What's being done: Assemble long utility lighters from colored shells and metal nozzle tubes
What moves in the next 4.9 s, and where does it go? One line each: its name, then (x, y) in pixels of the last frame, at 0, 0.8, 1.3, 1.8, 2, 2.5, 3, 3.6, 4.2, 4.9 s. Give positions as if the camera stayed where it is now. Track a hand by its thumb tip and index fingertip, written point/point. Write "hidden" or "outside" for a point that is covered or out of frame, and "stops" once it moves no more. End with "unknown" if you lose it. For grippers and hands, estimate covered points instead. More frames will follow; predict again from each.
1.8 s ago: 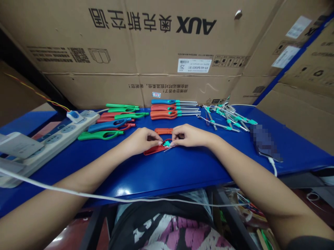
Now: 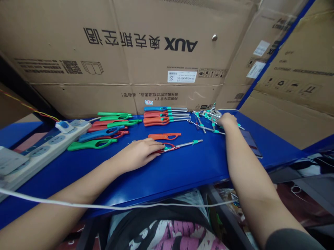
small igniter with thin wire: hidden (171, 121) (150, 130) (151, 132) (151, 132) (156, 140) (160, 148) (159, 149) (159, 149) (157, 138)
left hand: (160, 153)/(167, 150) (163, 138)/(162, 131) (158, 132)/(158, 134) (157, 130)/(152, 140) (157, 130)/(153, 139) (160, 146)/(157, 146) (162, 152)/(166, 149) (162, 152)/(168, 147) (162, 152)/(168, 147) (158, 138)/(157, 143)
right hand: (216, 122)/(222, 118) (170, 126)/(174, 125) (163, 152)/(162, 148) (168, 153)/(164, 151) (170, 150)/(166, 150) (172, 147)/(166, 143) (173, 151)/(168, 148) (173, 149)/(169, 148) (171, 149)/(168, 148) (164, 143)/(166, 142)

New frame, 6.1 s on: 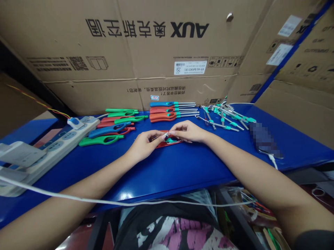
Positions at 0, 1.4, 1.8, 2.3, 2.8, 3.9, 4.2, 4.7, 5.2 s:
small igniter with thin wire: (166, 135) (167, 138) (168, 138) (168, 138) (168, 138) (167, 137) (168, 137) (163, 141) (164, 142)
left hand: (168, 137)/(167, 136) (168, 139)/(168, 138) (169, 140)/(170, 138) (169, 140)/(169, 139) (169, 139)/(170, 139) (168, 139)/(168, 138) (169, 138)/(169, 139) (164, 143)/(162, 142) (163, 143)/(162, 144)
right hand: (169, 133)/(169, 136) (168, 136)/(171, 138) (167, 138)/(172, 139) (168, 136)/(173, 137) (167, 137)/(173, 138) (166, 134)/(172, 135) (165, 135)/(171, 136) (173, 121)/(173, 126) (171, 126)/(172, 128)

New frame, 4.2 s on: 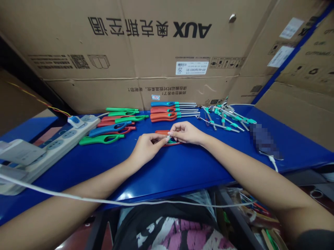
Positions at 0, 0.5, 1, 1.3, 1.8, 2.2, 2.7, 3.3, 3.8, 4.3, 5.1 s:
small igniter with thin wire: (169, 137) (164, 141) stops
left hand: (170, 138)/(170, 139) (165, 143)/(163, 142) (163, 143)/(163, 144) (163, 144)/(163, 144) (163, 143)/(161, 144) stops
right hand: (166, 135)/(172, 136) (174, 121)/(174, 126) (172, 126)/(173, 128) (168, 139)/(170, 134) (166, 141)/(169, 137) (165, 141)/(169, 137) (166, 140)/(168, 137) (166, 141)/(167, 138) (168, 141)/(166, 139) stops

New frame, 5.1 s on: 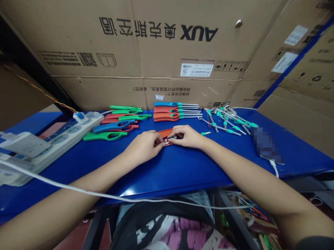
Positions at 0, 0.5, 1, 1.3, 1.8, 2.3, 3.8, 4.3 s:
left hand: (163, 144)/(162, 145) (167, 143)/(167, 140) (168, 146)/(175, 144) (167, 146)/(174, 145) (167, 144)/(174, 145) (167, 144)/(175, 143) (164, 137)/(167, 127) (168, 143)/(167, 135)
right hand: (169, 141)/(168, 140) (180, 131)/(180, 132) (181, 140)/(182, 138) (184, 139)/(186, 138) (181, 140)/(185, 138) (180, 141)/(183, 140) (177, 126)/(177, 128) (177, 142)/(174, 134)

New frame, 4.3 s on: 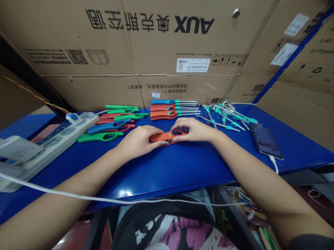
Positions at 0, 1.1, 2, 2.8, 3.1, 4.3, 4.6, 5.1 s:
red lighter shell with metal nozzle tube: (169, 142) (169, 142) (168, 129) (169, 127) (167, 122) (167, 129) (168, 131) (168, 133)
orange-red lighter shell cover half: (167, 136) (167, 141) (167, 127) (168, 126) (166, 121) (166, 128) (167, 131) (167, 132)
left hand: (165, 142)/(165, 134) (162, 146)/(159, 144) (159, 134)/(158, 133) (162, 133)/(161, 130) (158, 127)/(156, 124) (162, 135)/(161, 134) (163, 138)/(161, 134) (163, 138)/(161, 135)
right hand: (175, 140)/(171, 133) (174, 144)/(169, 138) (177, 131)/(175, 128) (177, 129)/(177, 128) (180, 125)/(179, 124) (174, 130)/(170, 128) (174, 132)/(171, 130) (173, 133)/(173, 132)

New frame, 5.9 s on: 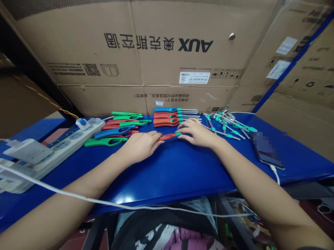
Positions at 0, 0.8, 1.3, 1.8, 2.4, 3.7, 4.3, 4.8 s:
red lighter shell with metal nozzle tube: (166, 138) (167, 138) (167, 139) (167, 140) (173, 144) (179, 144) (180, 145) (177, 148)
orange-red lighter shell cover half: (165, 137) (166, 138) (166, 138) (167, 139) (171, 144) (178, 144) (178, 145) (176, 148)
small igniter with thin wire: hidden hidden hidden hidden hidden hidden (220, 102) (162, 122)
left hand: (162, 142)/(160, 139) (164, 143)/(162, 139) (164, 143)/(163, 140) (164, 145)/(162, 142) (165, 149)/(164, 141) (165, 152)/(172, 145) (168, 152)/(174, 146) (172, 155)/(177, 148)
right hand: (180, 137)/(177, 134) (178, 138)/(177, 137) (177, 137)/(175, 137) (176, 140)/(176, 141) (191, 133)/(188, 131) (211, 124)/(214, 122) (220, 98)/(219, 98) (158, 120)/(161, 123)

